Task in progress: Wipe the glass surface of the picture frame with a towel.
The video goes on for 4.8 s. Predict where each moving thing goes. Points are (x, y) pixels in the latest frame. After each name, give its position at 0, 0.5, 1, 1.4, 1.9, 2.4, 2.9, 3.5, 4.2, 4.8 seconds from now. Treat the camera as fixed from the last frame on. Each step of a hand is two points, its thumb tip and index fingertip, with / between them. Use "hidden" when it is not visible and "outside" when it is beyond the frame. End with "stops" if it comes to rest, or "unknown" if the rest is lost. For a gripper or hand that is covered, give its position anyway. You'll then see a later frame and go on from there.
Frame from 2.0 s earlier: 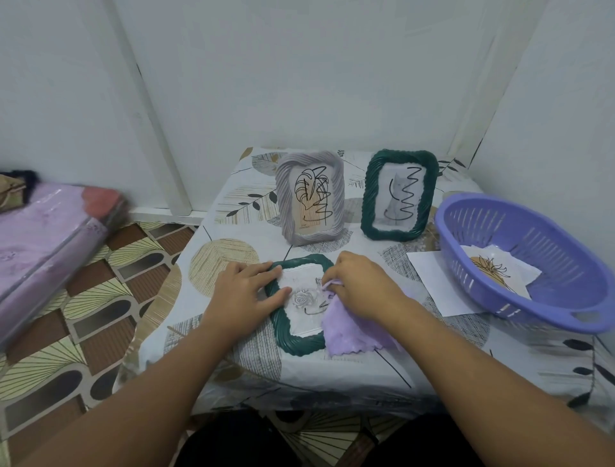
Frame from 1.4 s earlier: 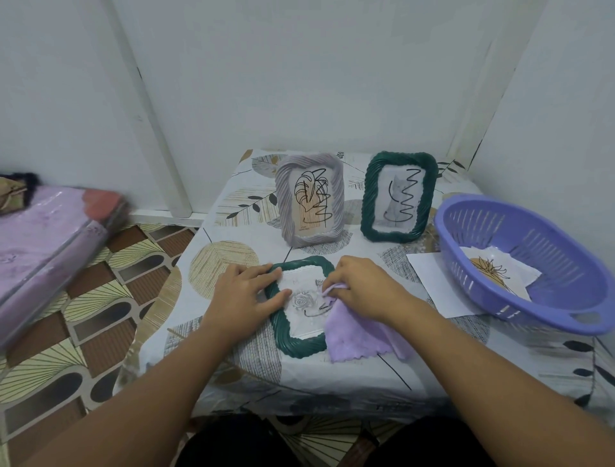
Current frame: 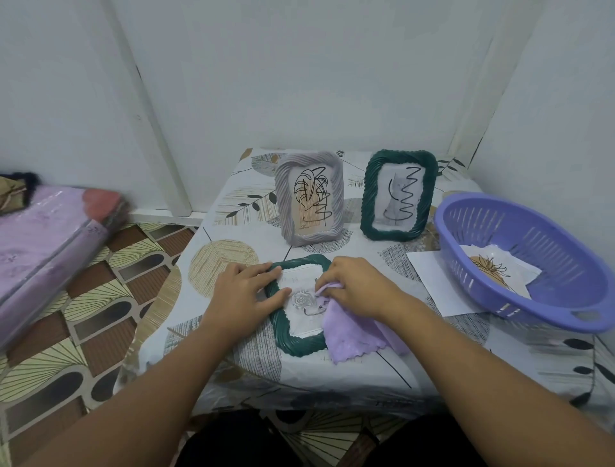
purple towel: (356, 332) (365, 339) (358, 337) (355, 335) (361, 341) (357, 336) (368, 343) (360, 341) stops
right hand: (320, 291)/(313, 292) (323, 300)/(316, 301) (321, 296)/(314, 297) (318, 296)/(311, 297) (322, 303)/(315, 304) (323, 295)/(317, 297) (334, 302)/(325, 305) (330, 299)/(322, 302) (325, 305)/(317, 307) (324, 297)/(317, 299)

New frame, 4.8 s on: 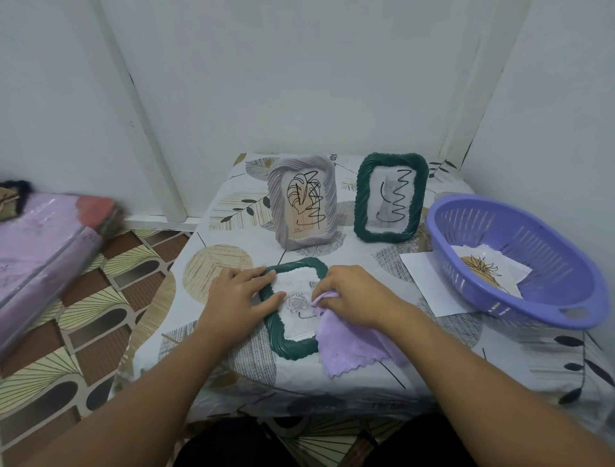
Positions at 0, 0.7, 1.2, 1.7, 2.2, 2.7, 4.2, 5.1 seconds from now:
purple towel: (351, 343) (349, 345) (359, 348) (351, 344) (353, 348) (356, 348) (335, 344) (353, 346)
right hand: (318, 300)/(311, 302) (315, 303)/(307, 306) (316, 317)/(307, 318) (316, 305)/(307, 306) (312, 312)/(304, 312) (314, 312)/(306, 313) (300, 304)/(291, 305) (310, 315)/(301, 315)

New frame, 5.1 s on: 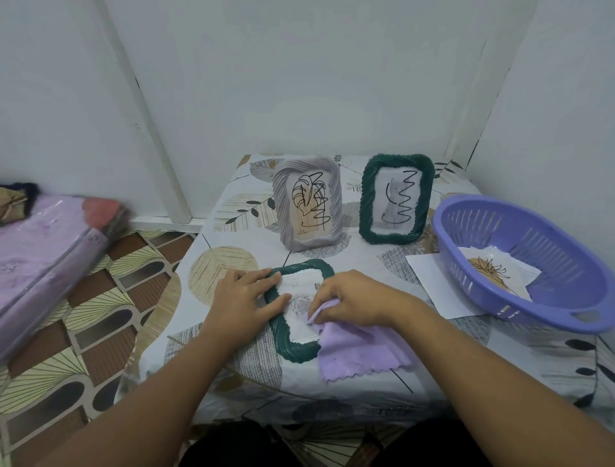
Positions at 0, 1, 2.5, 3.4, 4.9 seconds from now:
purple towel: (359, 349) (350, 346) (365, 337) (386, 326) (383, 300)
green picture frame: (304, 310) (303, 311) (305, 310) (308, 310) (255, 274)
left hand: (287, 294)/(279, 272) (287, 295)/(279, 272) (287, 293)/(272, 269) (287, 292)/(271, 267) (230, 242)/(232, 247)
right hand: (316, 317)/(307, 317) (309, 312)/(300, 312) (316, 302)/(310, 302) (361, 277)/(360, 280) (298, 201)/(275, 234)

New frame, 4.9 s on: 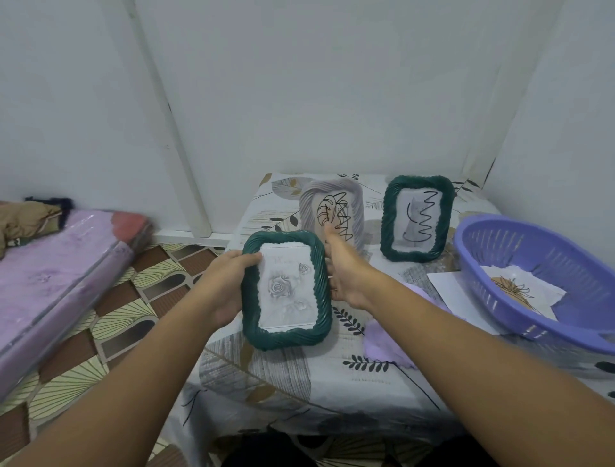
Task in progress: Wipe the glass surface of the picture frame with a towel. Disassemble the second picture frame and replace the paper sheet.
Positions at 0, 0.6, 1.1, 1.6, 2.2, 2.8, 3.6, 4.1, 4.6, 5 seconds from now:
green picture frame: (286, 289) (250, 241) stops
gray picture frame: (332, 212) (332, 212) (332, 212) (332, 212) (334, 221) (346, 237) (333, 257) (305, 271) (327, 307) (331, 323)
brown cardboard frame backing: hidden hidden hidden hidden hidden hidden hidden (308, 270) (327, 306) (329, 322)
paper sheet with leaf print and white back: (333, 214) (333, 214) (333, 214) (333, 214) (334, 223) (346, 238) (333, 258) hidden hidden hidden
left hand: (262, 258)/(264, 262) (216, 199)/(234, 212) (218, 213)/(230, 221) (230, 214)/(224, 218) (313, 214)/(305, 209) (321, 221)/(324, 225) (327, 231)/(314, 250) (286, 239)/(292, 255) (287, 265)/(292, 283) (289, 284)/(288, 297)
right hand: (326, 221)/(302, 251) (295, 200)/(265, 220) (278, 209)/(273, 226) (339, 235)/(324, 245) (373, 203)/(355, 206) (379, 225)/(369, 224) (358, 242)/(353, 242) (315, 276)/(309, 260) (325, 286)/(349, 262) (329, 302)/(353, 280)

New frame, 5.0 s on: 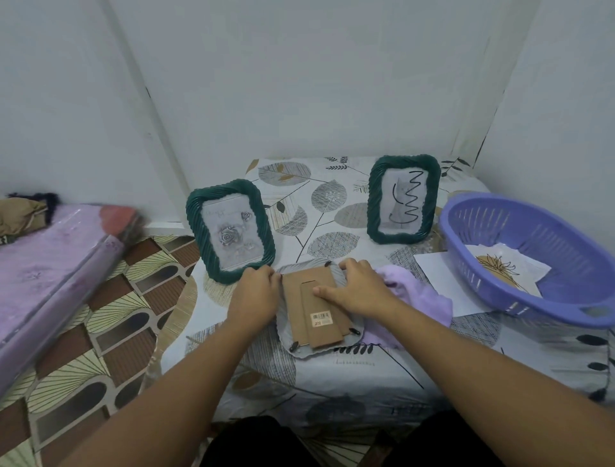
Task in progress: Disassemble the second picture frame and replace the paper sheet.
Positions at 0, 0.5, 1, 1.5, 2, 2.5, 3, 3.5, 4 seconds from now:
left hand: (274, 271)/(274, 284) (284, 267)/(278, 272) (281, 268)/(280, 273) (276, 269)/(278, 270) (280, 266)/(276, 270) (287, 300)/(275, 301) (308, 359)/(297, 332) (307, 361)/(301, 337) (307, 361)/(302, 338)
right hand: (314, 287)/(339, 264) (331, 258)/(334, 257) (328, 261)/(337, 266) (338, 264)/(335, 268) (336, 264)/(334, 254) (340, 314)/(342, 290) (351, 353)/(353, 327) (351, 353)/(352, 329) (351, 352)/(350, 331)

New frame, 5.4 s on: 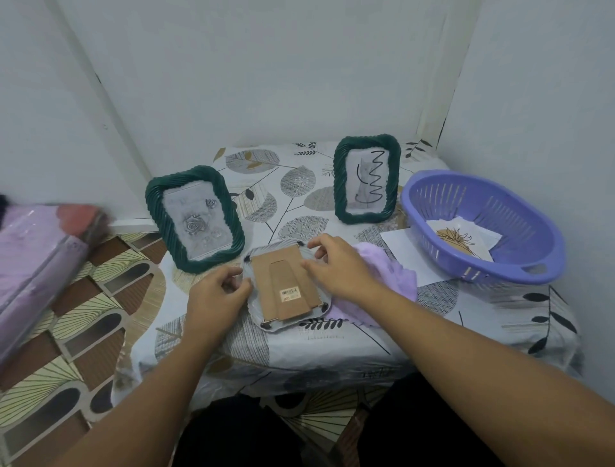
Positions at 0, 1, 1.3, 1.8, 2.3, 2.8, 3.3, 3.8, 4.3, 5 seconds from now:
brown cardboard frame backing: (284, 283) (275, 275) (273, 267) (276, 255) (331, 253) (340, 265) (332, 268) (345, 267) stops
paper sheet with leaf print and white back: hidden (269, 304) (269, 304) (269, 304) (269, 304) (269, 304) (269, 304) (260, 288) (263, 284) (320, 228)
left hand: (248, 279)/(244, 270) (246, 276)/(241, 269) (245, 262)/(250, 271) (257, 248)/(266, 259) (245, 277)/(241, 282) (235, 281)/(232, 283) (241, 280)/(234, 284) (240, 280)/(234, 284) (241, 279)/(233, 283) (264, 228)/(267, 246)
right hand: (302, 258)/(309, 246) (269, 272)/(285, 248) (265, 262)/(283, 239) (273, 248)/(294, 223) (325, 246)/(334, 230) (335, 259)/(345, 247) (321, 254)/(329, 244) (283, 283)/(307, 285) (293, 280)/(306, 280) (334, 222)/(331, 227)

